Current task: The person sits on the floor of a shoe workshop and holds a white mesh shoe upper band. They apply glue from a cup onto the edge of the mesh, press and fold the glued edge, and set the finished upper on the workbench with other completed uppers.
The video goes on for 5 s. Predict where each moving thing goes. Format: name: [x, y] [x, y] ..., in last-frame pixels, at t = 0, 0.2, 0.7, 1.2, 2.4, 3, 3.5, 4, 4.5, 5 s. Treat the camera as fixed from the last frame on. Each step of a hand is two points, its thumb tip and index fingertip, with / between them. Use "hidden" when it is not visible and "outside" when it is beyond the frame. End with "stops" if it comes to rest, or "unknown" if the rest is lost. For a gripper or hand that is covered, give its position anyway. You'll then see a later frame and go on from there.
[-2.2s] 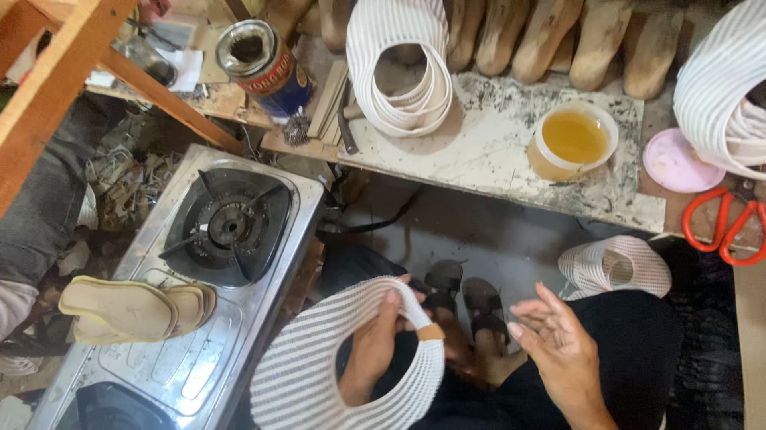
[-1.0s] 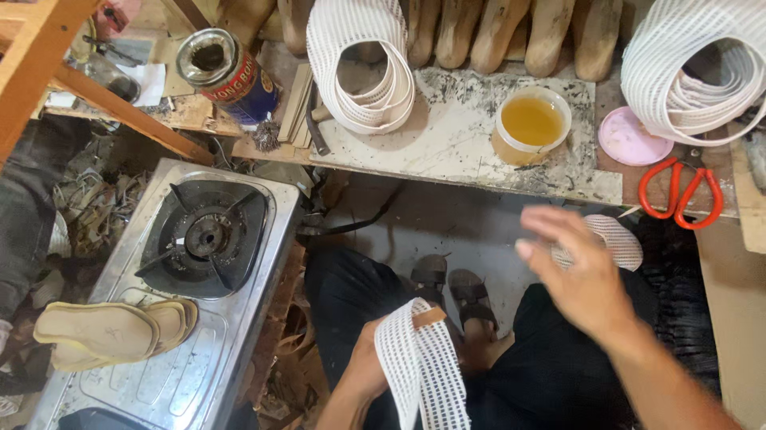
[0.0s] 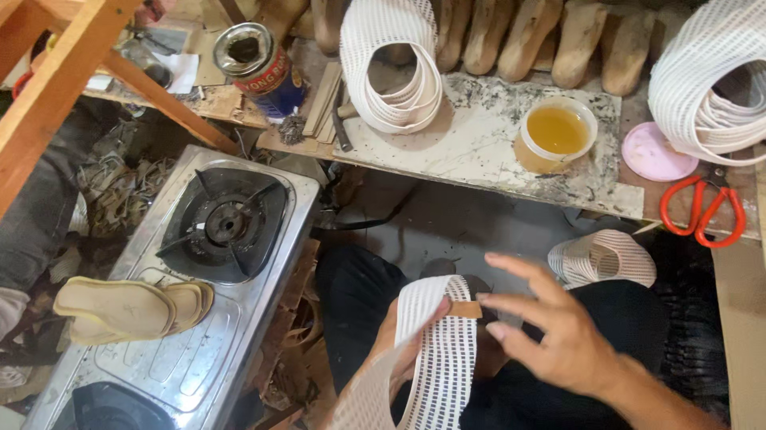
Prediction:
white mesh shoe upper with brown tab: [425, 358] [433, 357] [456, 352] [425, 337] [441, 361] [449, 355] [452, 348] [385, 347] [414, 348] [442, 355]
left hand: [443, 301]/[448, 304] [458, 304]/[469, 317] [463, 312]/[474, 303] [424, 305]/[437, 299] [458, 308]/[472, 308] [449, 302]/[461, 293] [436, 292]/[435, 280] [405, 298]/[432, 309] [421, 287]/[434, 286] [450, 303]/[465, 292]
right hand: [498, 331]/[487, 301] [506, 330]/[485, 308] [517, 324]/[490, 313] [556, 234]/[547, 211] [504, 336]/[482, 313] [503, 340]/[482, 328] [488, 338]/[486, 288] [536, 162]/[552, 127] [522, 259]/[522, 248] [502, 324]/[478, 300]

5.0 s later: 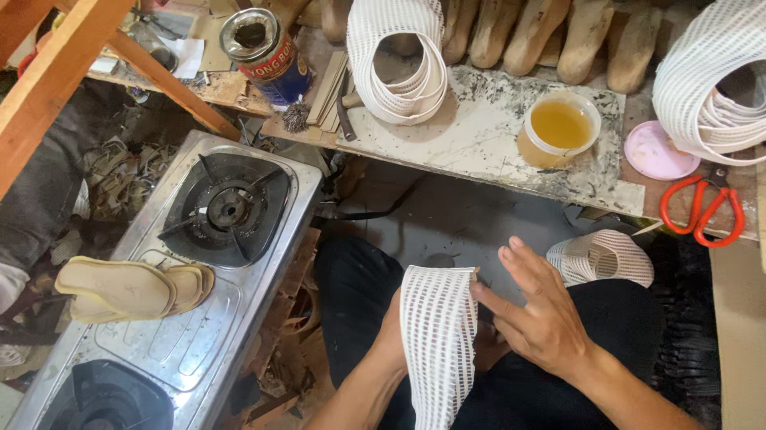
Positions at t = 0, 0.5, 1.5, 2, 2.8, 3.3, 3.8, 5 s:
white mesh shoe upper with brown tab: [438, 344] [419, 341] [425, 354] [427, 349] [392, 337] [410, 334] [402, 343] [398, 356]
left hand: [447, 293]/[463, 283] [423, 274]/[436, 265] [442, 291]/[461, 294] [439, 288]/[458, 299] [417, 309]/[434, 310] [444, 300]/[460, 305] [439, 304]/[456, 312] [432, 319]/[451, 334]
right hand: [499, 315]/[475, 291] [494, 324]/[480, 308] [501, 326]/[479, 310] [478, 331]/[472, 291] [552, 162]/[565, 154] [492, 329]/[468, 308] [500, 338]/[479, 324] [532, 182]/[541, 150]

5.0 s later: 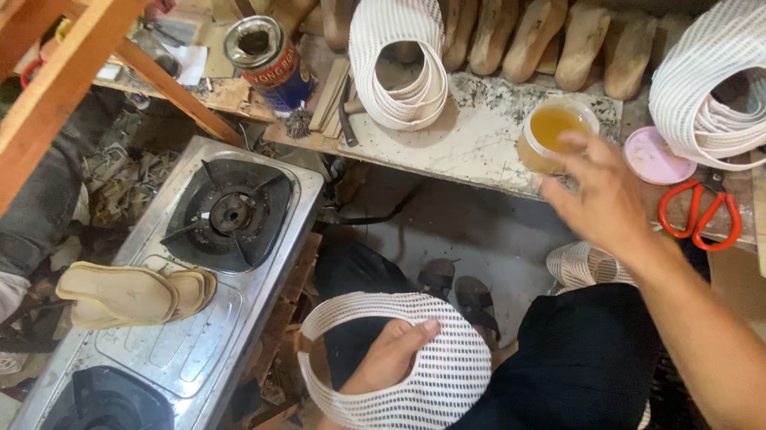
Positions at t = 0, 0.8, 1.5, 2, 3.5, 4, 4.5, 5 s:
white mesh shoe upper with brown tab: [401, 361] [405, 358] [410, 375] [409, 380] [405, 357] [407, 357] [422, 364] [419, 367]
left hand: [434, 323]/[453, 338] [443, 320]/[464, 330] [455, 353]/[472, 361] [456, 353]/[475, 360] [432, 325]/[448, 321] [439, 330]/[457, 321] [455, 345]/[476, 328] [454, 347]/[474, 327]
right hand: [532, 187]/[540, 155] [511, 339]/[492, 312] [493, 348]/[470, 332] [488, 339]/[473, 325] [530, 175]/[554, 132] [548, 212]/[552, 203] [509, 321]/[479, 297] [497, 321]/[473, 307]

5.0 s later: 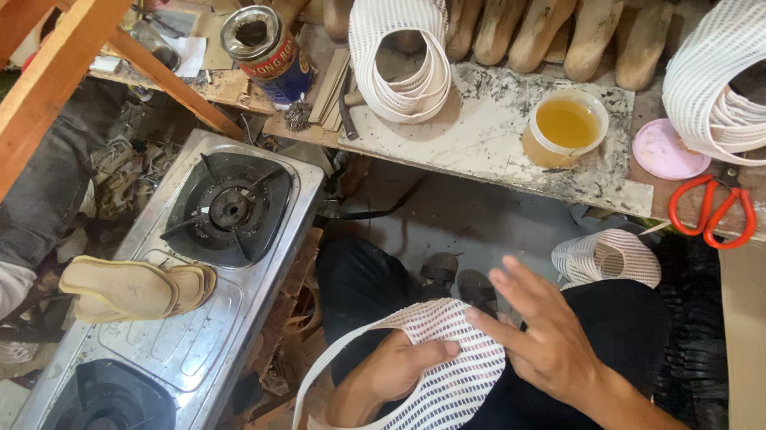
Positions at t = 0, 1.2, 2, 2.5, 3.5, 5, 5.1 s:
white mesh shoe upper with brown tab: [419, 364] [389, 339] [403, 331] [423, 327] [431, 336] [422, 325] [420, 325]
left hand: [454, 344]/[474, 324] [387, 281]/[397, 270] [401, 282]/[415, 281] [430, 289]/[443, 277] [447, 314]/[463, 285] [438, 299]/[447, 304] [437, 299]/[446, 304]
right hand: [499, 319]/[474, 305] [544, 252]/[543, 222] [531, 163]/[558, 120] [516, 270]/[513, 243] [513, 322]/[489, 309] [554, 183]/[571, 144] [552, 179]/[569, 142]

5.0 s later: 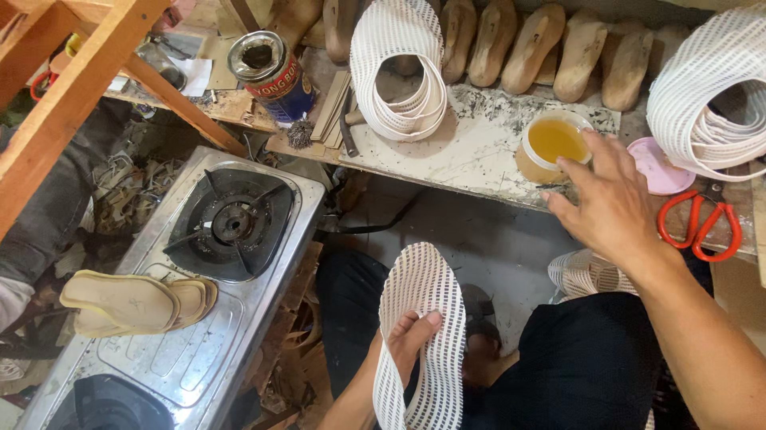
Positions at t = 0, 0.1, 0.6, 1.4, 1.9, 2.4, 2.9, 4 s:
left hand: [438, 312]/[446, 317] [436, 311]/[445, 317] [437, 312]/[444, 316] [452, 322]/[466, 327] [436, 305]/[448, 313] [450, 330]/[464, 333] [432, 319]/[435, 322] [439, 315]/[452, 324]
right hand: [547, 198]/[563, 161] [546, 194]/[560, 159] [530, 215]/[537, 202] [484, 341]/[469, 311] [493, 345]/[471, 334] [480, 336]/[483, 284] [533, 191]/[550, 156] [538, 230]/[544, 218]

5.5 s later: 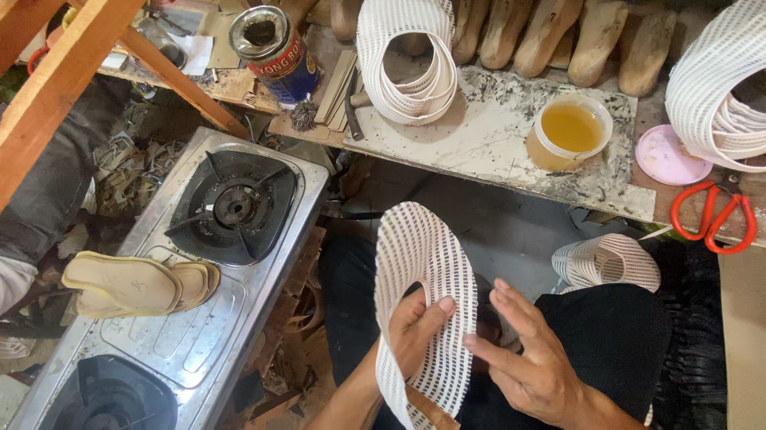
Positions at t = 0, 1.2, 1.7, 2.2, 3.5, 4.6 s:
white mesh shoe upper with brown tab: [426, 317] [413, 315] [378, 321] [393, 324] [423, 328] [419, 315]
left hand: [447, 299]/[464, 308] [437, 306]/[450, 307] [429, 306]/[448, 311] [436, 304]/[451, 313] [455, 308]/[462, 318] [450, 307]/[463, 317]
right hand: [490, 354]/[466, 340] [548, 208]/[559, 177] [544, 168]/[565, 144] [565, 201]/[570, 192] [542, 281]/[532, 260] [508, 311]/[501, 275]

